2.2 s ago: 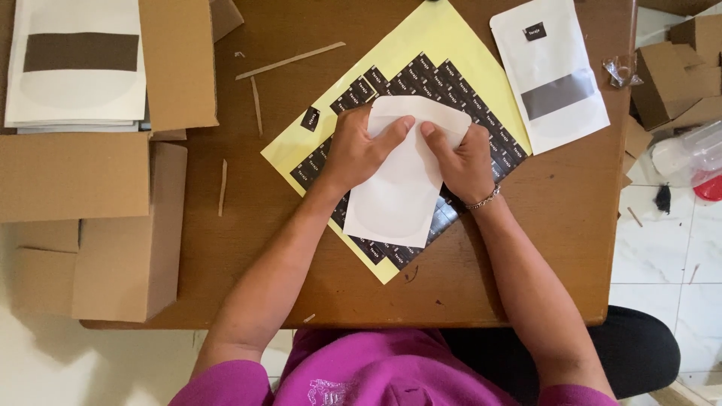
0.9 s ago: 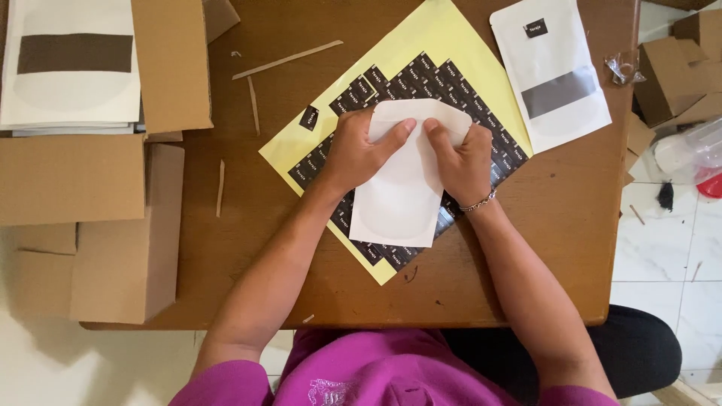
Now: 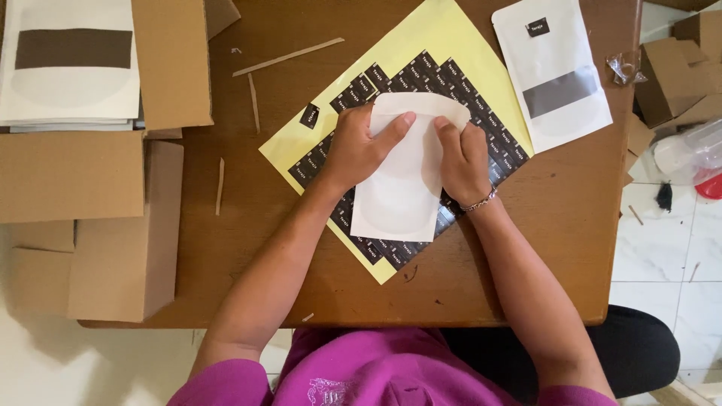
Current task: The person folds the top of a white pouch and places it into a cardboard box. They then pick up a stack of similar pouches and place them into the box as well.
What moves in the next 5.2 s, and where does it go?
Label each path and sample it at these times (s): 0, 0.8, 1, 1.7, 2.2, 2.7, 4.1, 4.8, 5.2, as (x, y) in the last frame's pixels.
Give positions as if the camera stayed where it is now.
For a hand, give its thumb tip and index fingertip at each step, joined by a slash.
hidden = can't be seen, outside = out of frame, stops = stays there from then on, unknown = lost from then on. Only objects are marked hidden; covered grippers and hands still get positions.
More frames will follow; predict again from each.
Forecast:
left hand: (415, 110)/(394, 136) (412, 114)/(393, 137) (408, 114)/(394, 136) (380, 110)/(390, 133) (376, 109)/(390, 136) (388, 111)/(384, 138) (398, 116)/(392, 135) (412, 118)/(403, 131) (401, 116)/(404, 134)

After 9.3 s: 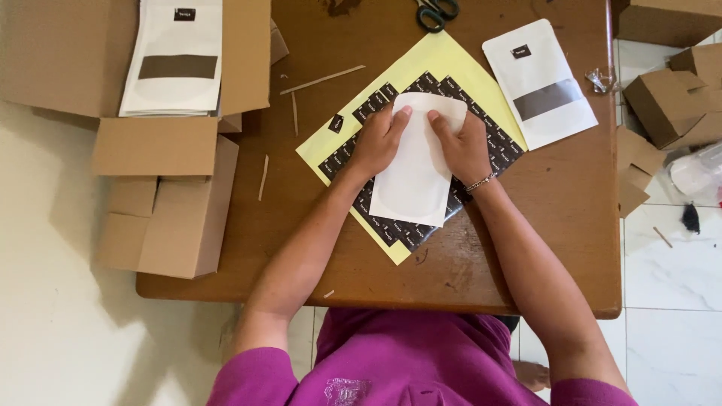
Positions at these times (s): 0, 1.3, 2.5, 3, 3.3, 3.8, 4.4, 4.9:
right hand: (432, 112)/(439, 128) (443, 113)/(439, 126) (435, 112)/(437, 128) (437, 111)/(436, 126) (444, 112)/(439, 125) (456, 114)/(456, 129) (457, 116)/(469, 135) (457, 116)/(465, 139)

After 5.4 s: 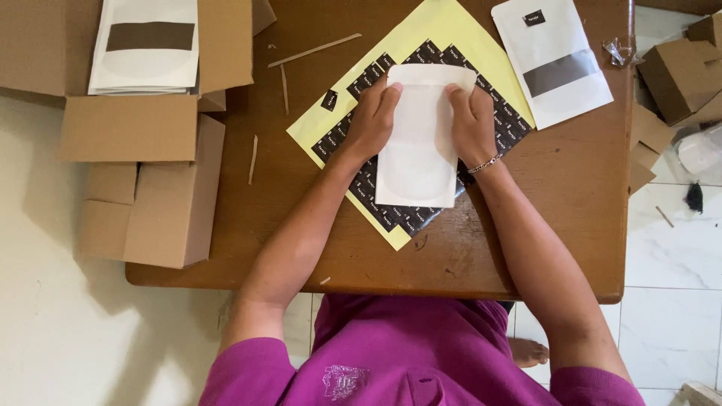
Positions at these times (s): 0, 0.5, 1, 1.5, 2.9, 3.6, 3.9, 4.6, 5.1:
left hand: (396, 84)/(407, 99) (409, 84)/(400, 111) (405, 82)/(400, 111) (399, 84)/(401, 109) (411, 75)/(411, 84) (413, 82)/(408, 99) (409, 82)/(402, 99) (415, 84)/(405, 105) (421, 90)/(417, 94)
right hand: (452, 87)/(460, 114) (442, 86)/(444, 108) (437, 86)/(443, 106) (437, 85)/(445, 105) (446, 83)/(447, 91) (437, 85)/(449, 69) (436, 85)/(448, 70) (435, 92)/(447, 74) (431, 90)/(445, 75)

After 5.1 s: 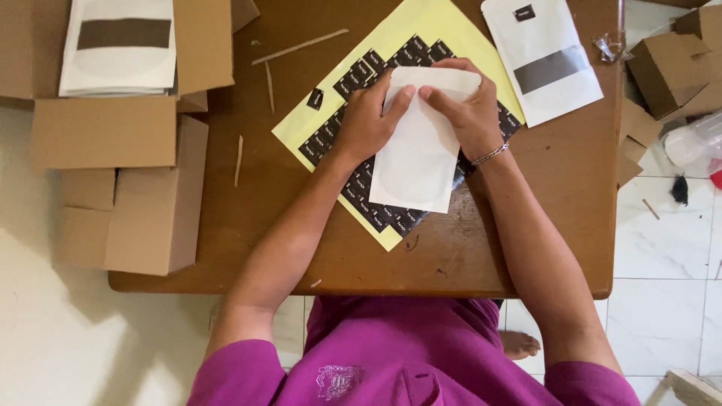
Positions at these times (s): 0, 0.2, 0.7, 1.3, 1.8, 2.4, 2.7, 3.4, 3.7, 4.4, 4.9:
white paper pouch: (422, 140) (420, 139) (411, 136) (405, 140) (399, 140) (398, 136) (402, 130) (402, 134) (396, 138) (401, 135) (404, 137)
left hand: (411, 90)/(407, 93) (409, 88)/(411, 90) (407, 85)/(410, 76) (412, 94)/(400, 87) (408, 90)/(402, 75) (404, 86)/(397, 73) (393, 76)/(398, 79) (389, 79)/(375, 82) (388, 80)/(376, 83) (389, 79)/(380, 83) (396, 84)/(391, 104)
right hand: (421, 90)/(435, 74) (424, 87)/(435, 72) (427, 84)/(435, 67) (439, 86)/(422, 73) (439, 91)/(422, 66) (439, 88)/(423, 63) (437, 78)/(428, 78) (438, 78)/(445, 101) (437, 84)/(449, 109) (430, 79)/(437, 99) (431, 82)/(447, 105)

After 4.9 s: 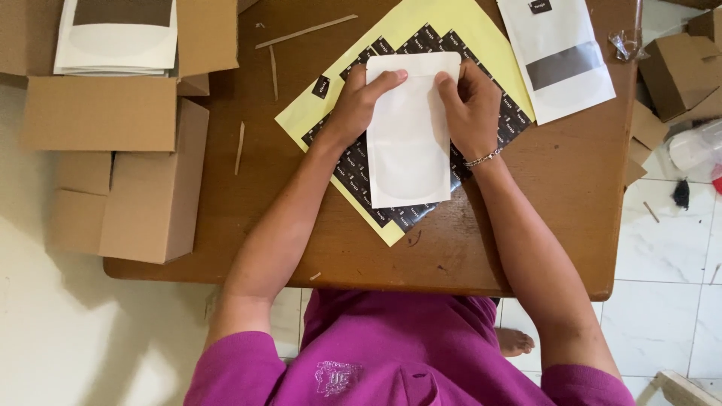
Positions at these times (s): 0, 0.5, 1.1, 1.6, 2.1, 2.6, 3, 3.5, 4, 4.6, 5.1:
white paper pouch: (412, 130) (416, 128) (420, 130) (417, 132) (420, 133) (422, 134) stops
left hand: (407, 74)/(400, 95) (410, 77)/(413, 88) (415, 77)/(419, 74) (418, 78)/(412, 78) (418, 82)/(405, 87) (414, 83)/(400, 86) (413, 80)/(403, 84) (408, 77)/(405, 82) (415, 77)/(416, 76) (410, 75)/(418, 75) (414, 84)/(422, 83)
right hand: (442, 73)/(457, 98) (441, 74)/(456, 92) (438, 73)/(450, 84) (429, 75)/(455, 91) (426, 78)/(449, 72) (422, 79)/(441, 60) (421, 76)/(442, 57) (423, 74)/(445, 55) (426, 71)/(447, 61) (428, 69)/(448, 59) (422, 71)/(449, 64)

